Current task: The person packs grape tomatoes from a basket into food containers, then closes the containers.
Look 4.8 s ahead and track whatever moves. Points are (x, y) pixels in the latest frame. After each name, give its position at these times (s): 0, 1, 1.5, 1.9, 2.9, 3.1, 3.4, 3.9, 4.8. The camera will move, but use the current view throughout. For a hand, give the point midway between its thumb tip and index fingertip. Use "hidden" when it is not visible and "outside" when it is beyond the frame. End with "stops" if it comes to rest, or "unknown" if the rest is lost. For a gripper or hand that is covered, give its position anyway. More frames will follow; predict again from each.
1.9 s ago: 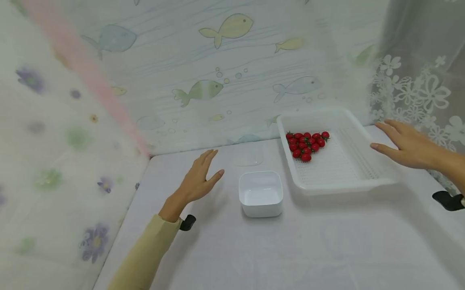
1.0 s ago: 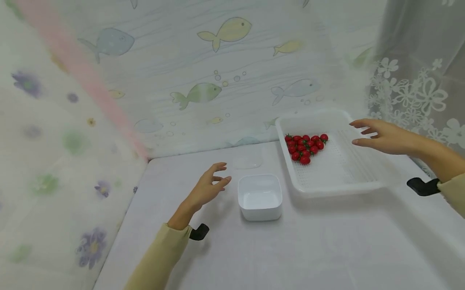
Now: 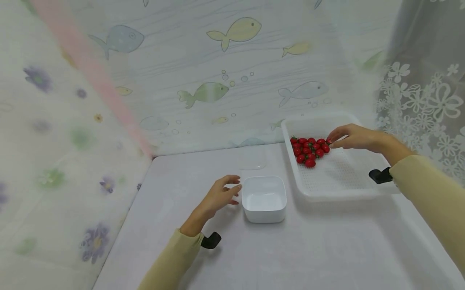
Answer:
red grape tomato: (310, 164) (310, 164) (308, 167) (308, 169) (306, 162) (305, 160) (305, 157) (302, 160) (293, 170)
right hand: (326, 142) (309, 161) (306, 165) (304, 168) (301, 159) (300, 156) (300, 154) (299, 157) (289, 168)

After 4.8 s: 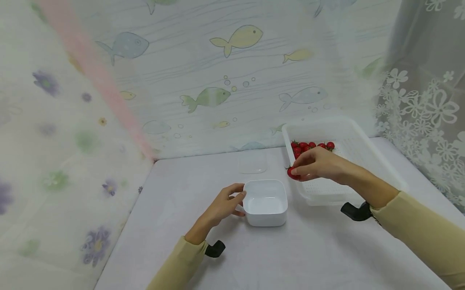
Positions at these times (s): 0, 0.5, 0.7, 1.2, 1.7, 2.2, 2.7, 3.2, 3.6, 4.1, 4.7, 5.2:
red grape tomato: (294, 173) (279, 183) (272, 187) (262, 195) (257, 196) (254, 200) (254, 204) (253, 207) stops
right hand: (290, 171) (275, 181) (269, 185) (259, 193) (253, 195) (251, 200) (251, 202) (254, 200) (264, 194) (288, 183) (313, 159) (328, 147)

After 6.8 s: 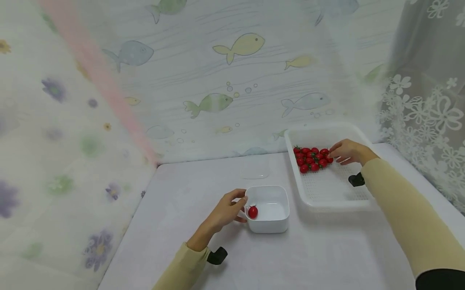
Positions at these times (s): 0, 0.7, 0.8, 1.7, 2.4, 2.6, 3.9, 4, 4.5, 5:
red grape tomato: (329, 160) (332, 162) (332, 162) (333, 157) (328, 155) (326, 154) (310, 174) (308, 176) (296, 185) (278, 195)

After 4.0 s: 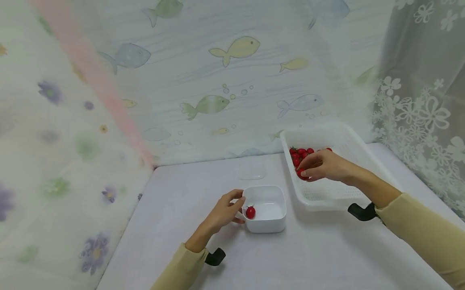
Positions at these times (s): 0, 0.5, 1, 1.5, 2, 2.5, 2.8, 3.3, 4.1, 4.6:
red grape tomato: (303, 175) (292, 183) (274, 194) (265, 197) (259, 202) (258, 202) (256, 205) stops
right hand: (299, 172) (288, 181) (270, 192) (260, 197) (254, 203) (254, 204) (252, 206) (252, 205) (271, 191) (294, 171)

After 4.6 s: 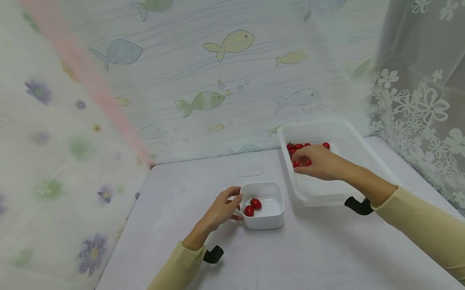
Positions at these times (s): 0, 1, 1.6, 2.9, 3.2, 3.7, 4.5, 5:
red grape tomato: (315, 159) (315, 159) (315, 159) (314, 160) (314, 160) (314, 156) (314, 153) (307, 152)
right hand: (292, 168) (310, 148) (318, 146) (312, 157) (309, 159) (312, 153) (312, 146) (308, 149)

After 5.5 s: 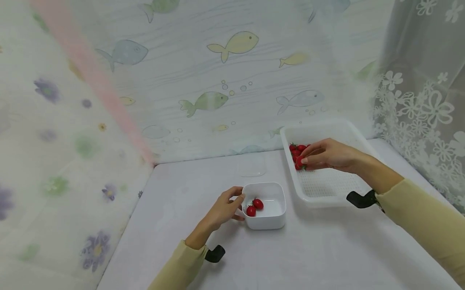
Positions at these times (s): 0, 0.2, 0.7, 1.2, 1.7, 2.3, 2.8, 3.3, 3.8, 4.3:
red grape tomato: (300, 162) (295, 167) (280, 176) (267, 193) (264, 200) stops
right hand: (300, 160) (294, 165) (278, 175) (263, 192) (260, 201) (257, 204) (257, 202) (263, 195) (280, 182) (299, 163)

